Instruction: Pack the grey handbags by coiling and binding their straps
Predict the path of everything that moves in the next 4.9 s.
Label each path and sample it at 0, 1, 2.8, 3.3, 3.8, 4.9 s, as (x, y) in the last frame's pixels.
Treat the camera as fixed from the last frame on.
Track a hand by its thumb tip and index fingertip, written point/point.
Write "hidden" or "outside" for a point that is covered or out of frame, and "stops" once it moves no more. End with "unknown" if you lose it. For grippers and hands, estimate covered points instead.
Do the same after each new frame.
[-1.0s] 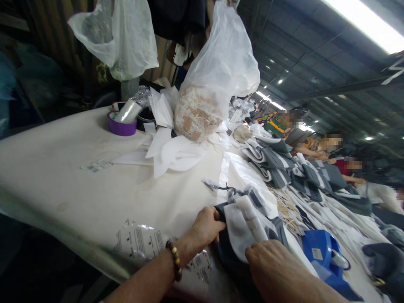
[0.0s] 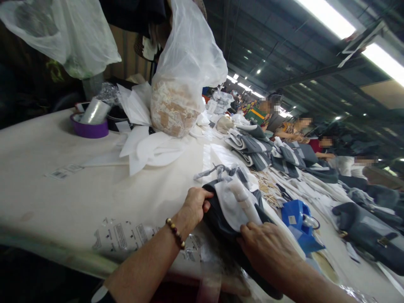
grey handbag with white protective wrapping: (239, 219) (232, 213) (226, 203) (230, 198) (233, 198) (226, 194)
left hand: (212, 189)/(208, 194) (220, 228)/(220, 225) (216, 218)/(221, 214) (213, 195)/(215, 197) (214, 187)/(215, 191) (209, 183)/(210, 185)
right hand: (244, 235)/(244, 242) (248, 231)/(242, 239) (234, 209)/(232, 218) (226, 209)/(224, 216) (223, 221)/(222, 225) (231, 218)/(229, 222)

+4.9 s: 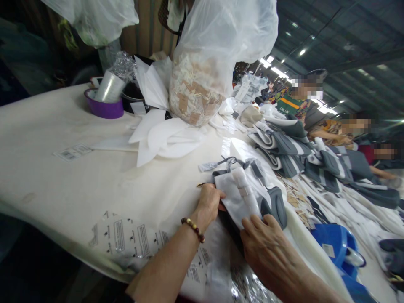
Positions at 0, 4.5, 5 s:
grey handbag with white protective wrapping: (247, 206) hidden (254, 213)

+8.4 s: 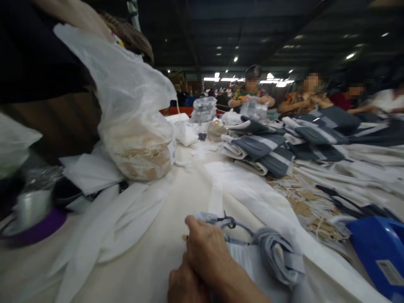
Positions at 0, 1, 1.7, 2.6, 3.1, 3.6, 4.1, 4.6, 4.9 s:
grey handbag with white protective wrapping: (249, 274) outside outside outside outside outside (239, 271) (238, 296) (239, 299)
left hand: (200, 267)/(202, 260) (198, 276)/(199, 281) (196, 266)/(178, 246) (288, 257)/(279, 243) (286, 257)/(276, 237) (284, 266)/(282, 253) (290, 278)/(293, 259) (285, 289)/(293, 285) (288, 299)/(299, 300)
right hand: (194, 243)/(185, 234) (193, 226)/(189, 219) (298, 230)/(294, 226) (283, 248)/(289, 248) (274, 229)/(274, 228) (267, 225)/(265, 222) (262, 225)/(263, 223) (259, 221)/(263, 219) (258, 221)/(260, 220)

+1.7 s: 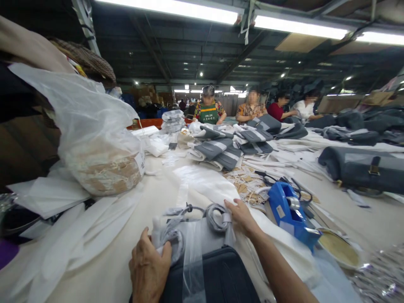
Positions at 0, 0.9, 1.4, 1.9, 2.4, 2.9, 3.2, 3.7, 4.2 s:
grey handbag with white protective wrapping: (197, 265) (194, 261) (194, 261) (194, 261) (192, 232) (190, 246) (191, 248) (188, 260) (193, 285)
left hand: (162, 238)/(147, 230) (222, 215)/(217, 208) (223, 216)/(217, 206) (221, 222)/(220, 215) (224, 228)/(224, 215) (221, 235)/(225, 230) (221, 239)/(226, 236) (215, 233)/(214, 221) (199, 220)/(200, 223)
right hand: (227, 197)/(229, 197) (217, 209)/(221, 208) (215, 201)/(216, 201) (213, 200)/(212, 199) (211, 202)/(212, 200) (208, 200)/(210, 197) (208, 199)/(209, 199) (210, 198)/(212, 195) (217, 263)/(214, 243)

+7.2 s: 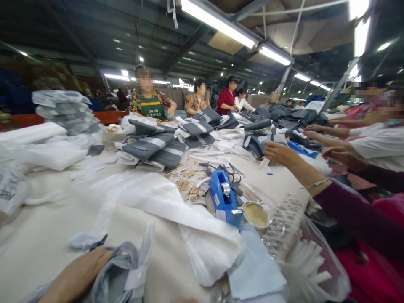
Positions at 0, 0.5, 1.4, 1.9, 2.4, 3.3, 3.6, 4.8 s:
grey handbag with white protective wrapping: (107, 282) outside outside outside outside outside (71, 282) hidden
left hand: (107, 264)/(115, 265) (78, 256)/(83, 271) outside outside outside unknown

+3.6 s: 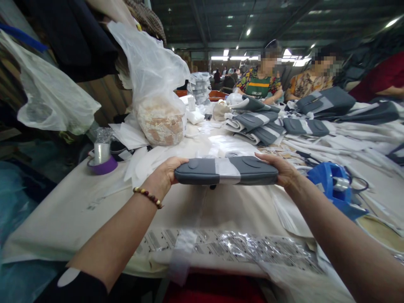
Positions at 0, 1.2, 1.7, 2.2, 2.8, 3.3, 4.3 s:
grey handbag with white protective wrapping: (226, 170) (229, 151) (232, 197) stops

